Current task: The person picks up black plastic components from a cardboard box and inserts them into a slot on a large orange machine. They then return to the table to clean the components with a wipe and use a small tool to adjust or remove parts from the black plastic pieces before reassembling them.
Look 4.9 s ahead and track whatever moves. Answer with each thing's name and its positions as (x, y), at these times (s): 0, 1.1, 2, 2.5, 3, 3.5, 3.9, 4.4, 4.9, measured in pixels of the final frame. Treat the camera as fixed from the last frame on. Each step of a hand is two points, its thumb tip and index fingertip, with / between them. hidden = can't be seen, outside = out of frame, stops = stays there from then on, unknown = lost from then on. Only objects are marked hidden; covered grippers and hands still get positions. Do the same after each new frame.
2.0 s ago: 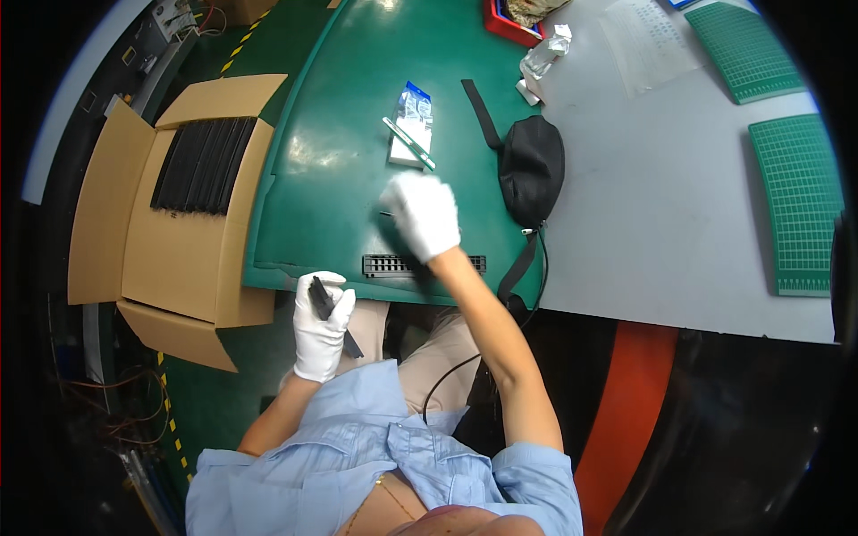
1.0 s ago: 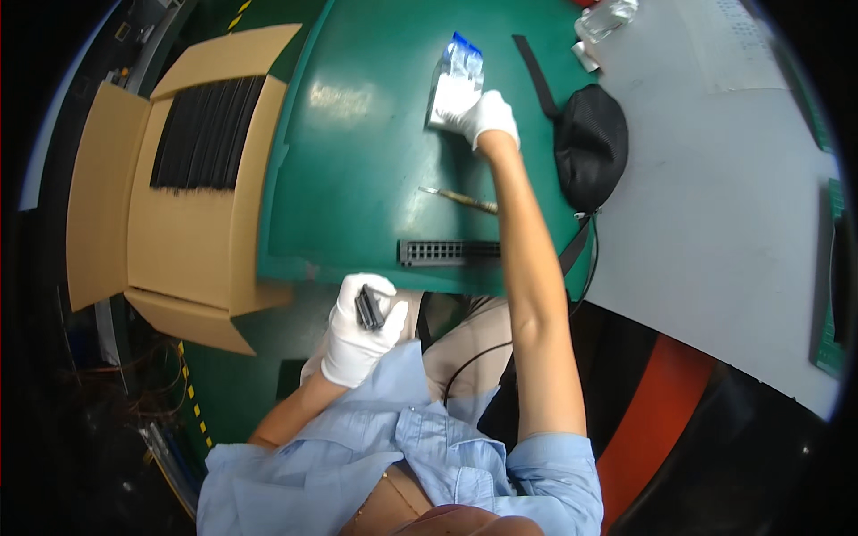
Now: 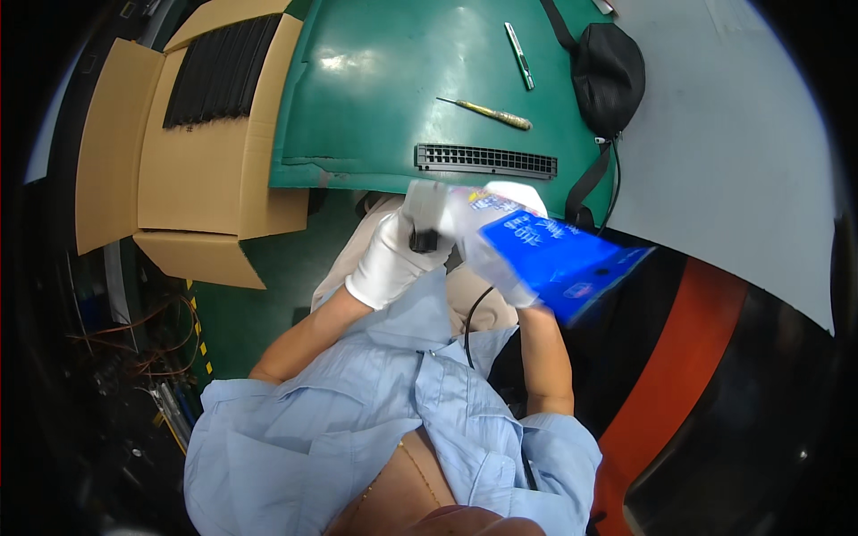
black plastic grille strip: (424, 241) (434, 262) (428, 256) (418, 253) (420, 214) (411, 219) (401, 206) (399, 207) (377, 214)
blue and clear packet with white contents: (530, 248) (504, 232) (543, 210) (556, 158) (489, 25) (481, 25) stops
green utility knife: (519, 56) (519, 56) (519, 56) (519, 56) (519, 52) (519, 49) (508, 25) (489, 35) (489, 35)
yellow-handled scraper tool: (489, 113) (489, 113) (489, 113) (489, 113) (489, 113) (489, 113) (489, 113) (475, 105) (465, 244)
left hand: (449, 246)/(442, 221) (459, 259)/(457, 235) (452, 261)/(456, 236) (446, 267)/(444, 257) (463, 216)/(453, 211) (443, 214)/(435, 212) (434, 211)/(425, 201) (433, 210)/(425, 194) (444, 247)/(460, 208)
right hand: (472, 232)/(482, 198) (472, 250)/(493, 217) (473, 252)/(496, 226) (503, 192)/(523, 176) (473, 56)/(504, 41) (517, 77)/(535, 83) (500, 38)/(514, 25) (474, 110)/(481, 100) (429, 262)/(441, 239)

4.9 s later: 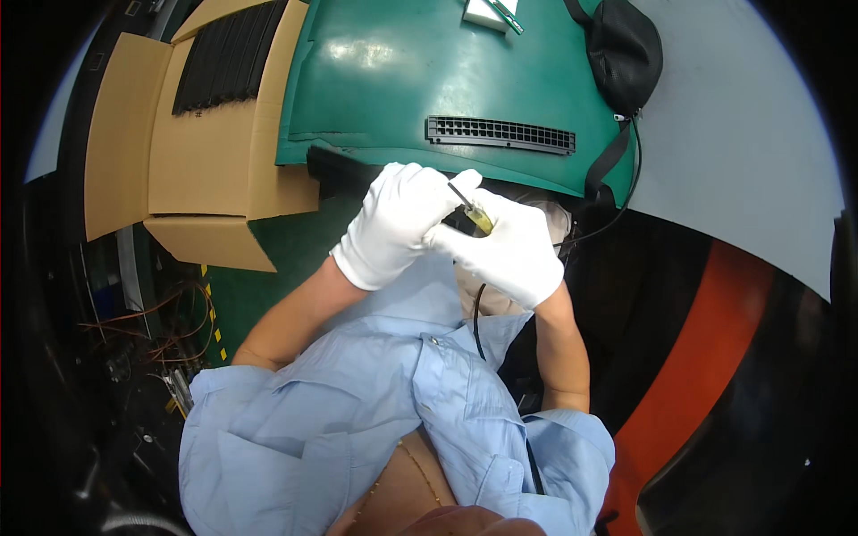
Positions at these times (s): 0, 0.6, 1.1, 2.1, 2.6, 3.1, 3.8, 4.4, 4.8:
black plastic grille strip: (382, 184) (387, 195) (408, 212) (404, 220) (409, 270) (417, 281) (439, 262) (425, 278) (429, 286)
yellow-handled scraper tool: (476, 214) (432, 292) (412, 266) (407, 311) (423, 296) (461, 250) (509, 221) (446, 267) (452, 316)
left hand: (454, 219)/(471, 176) (395, 164)/(418, 170) (420, 190)/(439, 201) (397, 185)/(431, 211) (385, 249)/(412, 295) (393, 264)/(411, 312) (410, 250)/(427, 258) (395, 210)/(427, 277) (403, 220)/(425, 292)
right hand: (437, 234)/(451, 211) (406, 300)/(431, 253) (434, 274)/(426, 262) (417, 313)/(422, 305) (435, 303)/(440, 297) (467, 251)/(481, 259) (455, 216)/(464, 182) (469, 270)/(462, 261) (476, 318)/(470, 306)

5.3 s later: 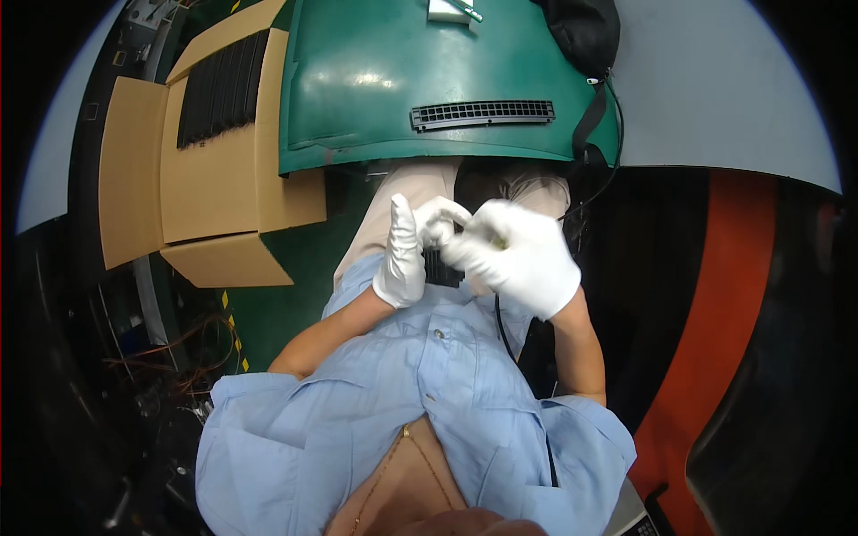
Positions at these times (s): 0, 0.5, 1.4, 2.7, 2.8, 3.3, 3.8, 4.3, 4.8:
black plastic grille strip: (440, 265) (429, 144) (405, 180) (412, 251) (411, 252) (417, 246) (411, 223) (425, 232) (421, 251)
yellow-handled scraper tool: (493, 241) (501, 238) (419, 249) (435, 234) (437, 222) (469, 143) (456, 204) (443, 264) (439, 226)
left hand: (386, 192)/(467, 227) (339, 106)/(299, 83) (417, 141)/(434, 160) (388, 228)/(410, 278) (386, 229)/(409, 279) (392, 233)/(414, 257) (368, 160)/(424, 214) (393, 164)/(422, 241) (372, 180)/(435, 247)
right hand: (445, 243)/(472, 236) (456, 206)/(466, 194) (434, 255)/(425, 242) (453, 246)/(447, 229) (455, 233)/(450, 219) (459, 157)/(468, 138) (441, 209)/(446, 185) (467, 269)/(457, 258) (461, 232)/(450, 221)

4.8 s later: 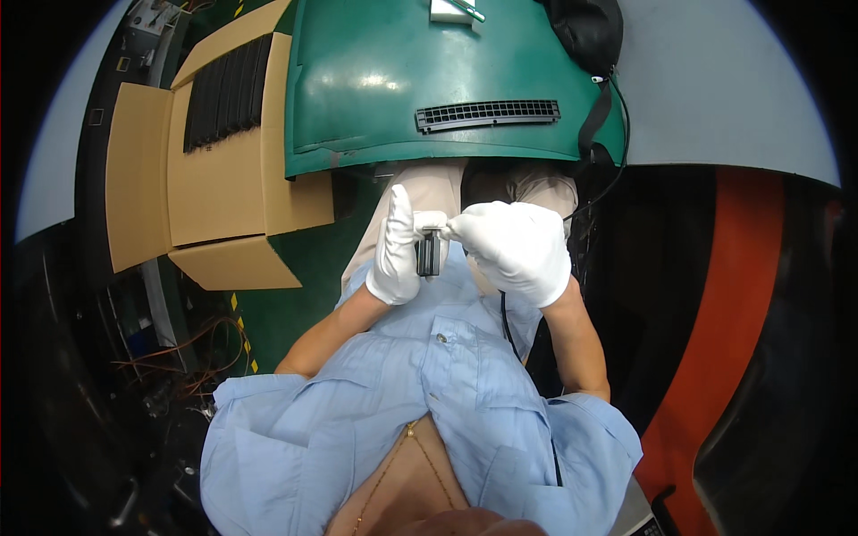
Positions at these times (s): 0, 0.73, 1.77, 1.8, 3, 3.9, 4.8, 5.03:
black plastic grille strip: (429, 253) (461, 241) (334, 89) stops
black plastic grille strip: (488, 114) (488, 114) (446, 155) (439, 163) (394, 166) (415, 183) (425, 234) (430, 244)
yellow-handled scraper tool: (446, 229) (508, 219) (440, 210) (436, 217) (445, 218) (427, 265) (446, 219) (464, 193)
left hand: (379, 184)/(442, 250) (439, 221)/(466, 213) (432, 80)/(447, 92) (455, 92)/(482, 113) (406, 135)/(426, 138) (431, 147)/(439, 169) (405, 203)/(435, 244) (408, 212)/(436, 258)
right hand: (468, 234)/(457, 224) (471, 214)/(486, 228) (468, 179)/(426, 158) (462, 192)/(415, 175) (445, 231)/(457, 201) (442, 277)/(430, 263) (460, 231)/(458, 222) (478, 206)/(475, 190)

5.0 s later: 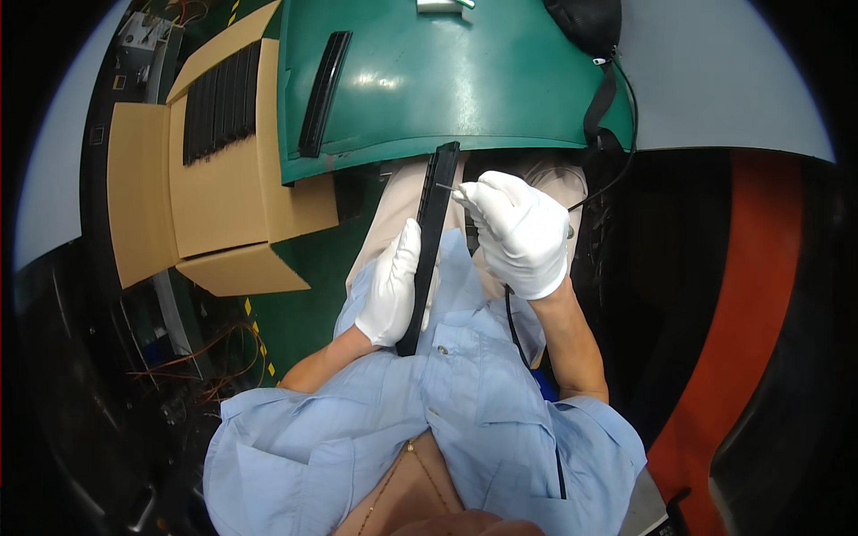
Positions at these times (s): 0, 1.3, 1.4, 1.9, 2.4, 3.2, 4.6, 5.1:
black plastic grille strip: (428, 248) (407, 222) (412, 225) (430, 246) (434, 250) (433, 167) (384, 170) (404, 200)
yellow-handled scraper tool: (460, 192) hidden hidden (450, 239) (456, 233) (529, 226) (424, 266) (424, 237)
left hand: (401, 216)/(435, 262) (358, 169)/(416, 229) (365, 173)/(420, 236) (394, 188)/(437, 249) (391, 195)/(440, 254) (471, 125)/(423, 48) (380, 116)/(400, 150) (376, 149)/(411, 194)
right hand: (477, 204)/(470, 187) (459, 199)/(458, 199) (469, 199)/(468, 196) (475, 260)/(464, 241) (480, 251)/(471, 235) (475, 215)/(484, 208) (447, 280)/(421, 260) (456, 255)/(422, 234)

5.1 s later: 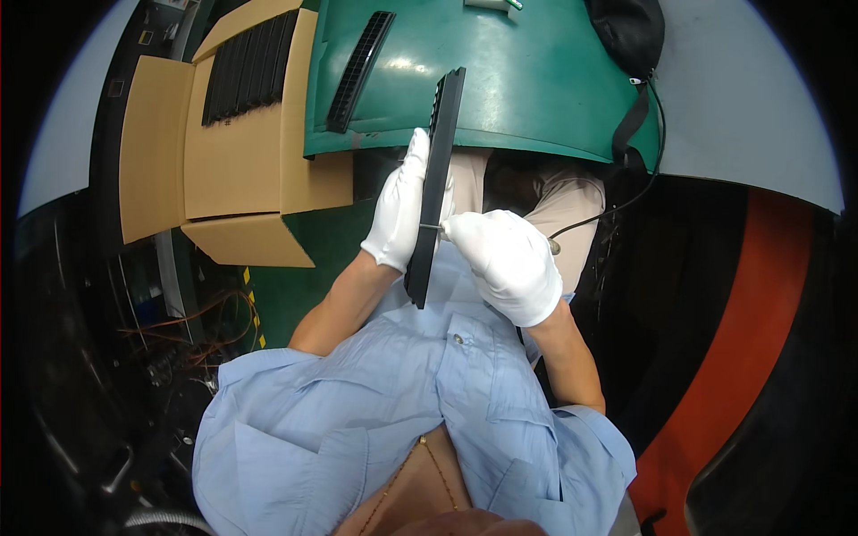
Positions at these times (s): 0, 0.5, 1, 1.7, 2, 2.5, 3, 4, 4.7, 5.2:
black plastic grille strip: (358, 70) (358, 70) (358, 70) (358, 70) (358, 70) (358, 70) (358, 70) (358, 70) (359, 60) (375, 112)
black plastic grille strip: (434, 188) (442, 243) (453, 250) (451, 216) (452, 221) (467, 239) (461, 245) (367, 187) (447, 186) (466, 159)
yellow-handled scraper tool: (449, 228) (478, 202) (513, 150) (500, 183) (494, 200) (482, 259) (485, 229) (519, 45) stops
left hand: (412, 133)/(442, 183) (421, 202)/(439, 263) (420, 234)/(432, 237) (427, 181)/(461, 186) (425, 158)/(460, 224) (448, 175)/(467, 244) (433, 179)/(464, 249) (299, 106)/(296, 157) (372, 82)/(332, 69) (373, 114)/(389, 103)
right hand: (477, 250)/(449, 225) (501, 231)/(476, 200) (536, 167)/(522, 143) (455, 202)/(452, 160) (496, 217)/(494, 174) (505, 286)/(492, 259) (508, 250)/(494, 232) (456, 134)/(436, 142) (452, 205)/(459, 213) (467, 172)/(462, 179)

